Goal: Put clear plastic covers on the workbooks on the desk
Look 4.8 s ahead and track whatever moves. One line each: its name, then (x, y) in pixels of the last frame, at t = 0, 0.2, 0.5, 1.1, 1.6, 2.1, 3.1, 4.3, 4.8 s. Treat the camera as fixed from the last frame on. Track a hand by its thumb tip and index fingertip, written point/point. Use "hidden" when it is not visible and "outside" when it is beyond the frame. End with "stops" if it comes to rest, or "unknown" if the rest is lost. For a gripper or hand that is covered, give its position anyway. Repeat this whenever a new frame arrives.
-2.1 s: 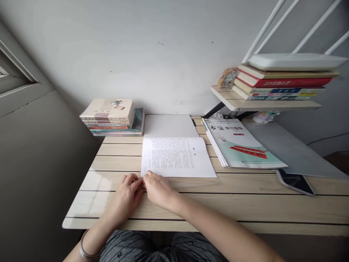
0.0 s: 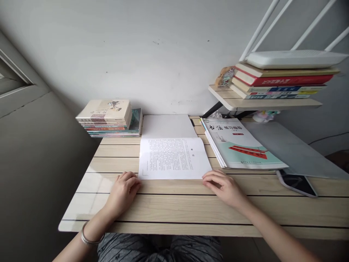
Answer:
left hand: (139, 182)/(140, 185) (139, 180)/(139, 183) (140, 179)/(138, 185) (139, 176)/(138, 182) (139, 176)/(138, 182) (139, 176)/(138, 182) (139, 180)/(150, 179) (161, 194)/(165, 177) (158, 195)/(164, 177)
right hand: (204, 180)/(204, 185) (202, 177)/(203, 183) (200, 175)/(202, 181) (199, 172)/(202, 178) (199, 171)/(202, 177) (199, 171)/(202, 177) (203, 172)/(202, 175) (205, 173)/(201, 174) (153, 198)/(156, 175)

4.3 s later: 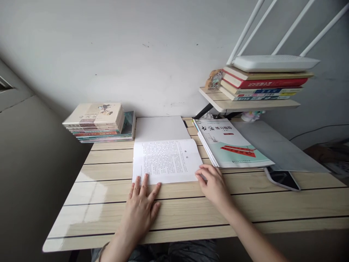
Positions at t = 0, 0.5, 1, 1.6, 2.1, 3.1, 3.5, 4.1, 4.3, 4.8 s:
left hand: (156, 200)/(160, 182) (153, 201)/(159, 182) (156, 201)/(161, 183) (155, 200)/(160, 183) (150, 202)/(152, 184) (157, 197)/(158, 181) (165, 207)/(167, 183) (159, 202)/(163, 182) (149, 202)/(154, 184) (128, 195)/(135, 185)
right hand: (200, 175)/(196, 177) (148, 205)/(150, 180) (158, 200)/(166, 180) (188, 192)/(202, 180) (197, 191)/(206, 180) (201, 190)/(206, 181) (179, 190)/(188, 175) (187, 195)/(189, 179) (201, 191)/(201, 178) (210, 189)/(205, 179)

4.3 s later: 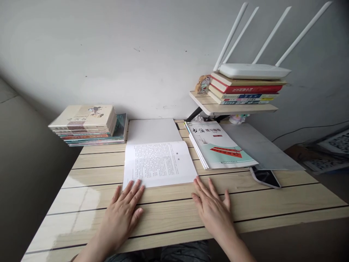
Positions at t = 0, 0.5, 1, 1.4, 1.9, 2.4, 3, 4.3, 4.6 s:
white and teal calligraphy workbook in clear cover: (156, 149) (157, 150) (155, 149) (154, 143) (154, 126) (155, 131) (159, 156) (159, 157) (158, 163)
left hand: (140, 207)/(145, 187) (118, 201)/(126, 190) (123, 187)/(137, 179) (118, 161)/(125, 159) (148, 145)/(151, 140) (146, 145)/(153, 139) (155, 177)/(156, 164) (143, 144)/(142, 139) (141, 150)/(135, 143)
right hand: (192, 193)/(192, 180) (200, 191)/(195, 181) (199, 182)/(189, 177) (201, 160)/(196, 162) (177, 104)/(176, 103) (173, 123)/(174, 120) (179, 142)/(177, 138) (181, 150)/(186, 147) (175, 149)/(181, 150)

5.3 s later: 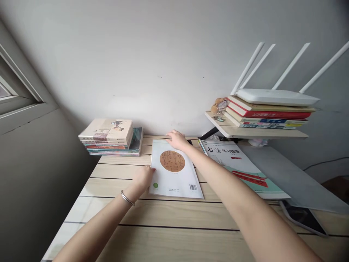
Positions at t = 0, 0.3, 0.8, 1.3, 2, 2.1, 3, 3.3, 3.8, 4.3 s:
white and teal calligraphy workbook in clear cover: (173, 164) (173, 163) (173, 163) (173, 164) (172, 165) (172, 164) (166, 159) (173, 140) (175, 169) (173, 169)
left hand: (153, 168)/(149, 173) (166, 183)/(168, 172) (159, 189)/(160, 173) (146, 166)/(149, 163) (149, 165)/(150, 162) (149, 165)/(152, 162) unknown
right hand: (168, 139)/(166, 136) (170, 177)/(166, 167) (191, 189)/(191, 175) (195, 171)/(192, 163) (185, 166)/(186, 160) (186, 165)/(188, 160) (182, 152)/(185, 154) (177, 140)/(180, 143) (188, 164)/(186, 164) (188, 165)/(189, 170)

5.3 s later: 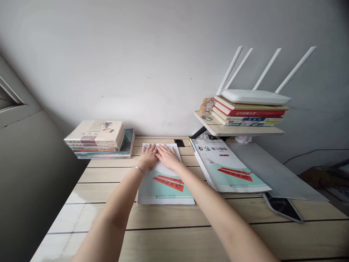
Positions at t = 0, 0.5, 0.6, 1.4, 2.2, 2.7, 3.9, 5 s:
white and teal calligraphy workbook in clear cover: (164, 171) (163, 170) (164, 170) (161, 160) (160, 160) (158, 164) (159, 161) (155, 164)
left hand: (158, 155)/(158, 148) (158, 176)/(161, 166) (159, 192)/(163, 177) (154, 199)/(160, 187) (143, 177)/(136, 176) (138, 182)/(140, 179) (139, 172)/(136, 167) (152, 199)/(154, 197)
right hand: (158, 153)/(159, 147) (172, 166)/(171, 156) (174, 180)/(170, 168) (161, 195)/(153, 186) (183, 180)/(185, 175) (181, 182)/(178, 182) (186, 189)/(183, 190) (178, 155)/(179, 153)

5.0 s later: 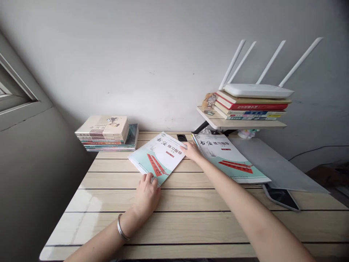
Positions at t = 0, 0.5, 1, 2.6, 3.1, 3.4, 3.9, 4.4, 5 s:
white and teal calligraphy workbook in clear cover: (158, 156) (165, 159) (170, 151) (167, 147) (167, 147) (167, 147) (167, 146) (175, 151) (165, 152)
left hand: (156, 187)/(157, 185) (150, 190)/(155, 189) (144, 165)/(145, 167) (140, 160)/(142, 163) (143, 161)/(144, 159) (141, 162)/(143, 159) (141, 162)/(143, 160) (140, 162)/(142, 158) (144, 162)/(147, 161)
right hand: (180, 148)/(181, 146) (187, 151)/(191, 152) (194, 154)/(194, 153) (197, 161)/(193, 162) (187, 147)/(188, 146) unknown

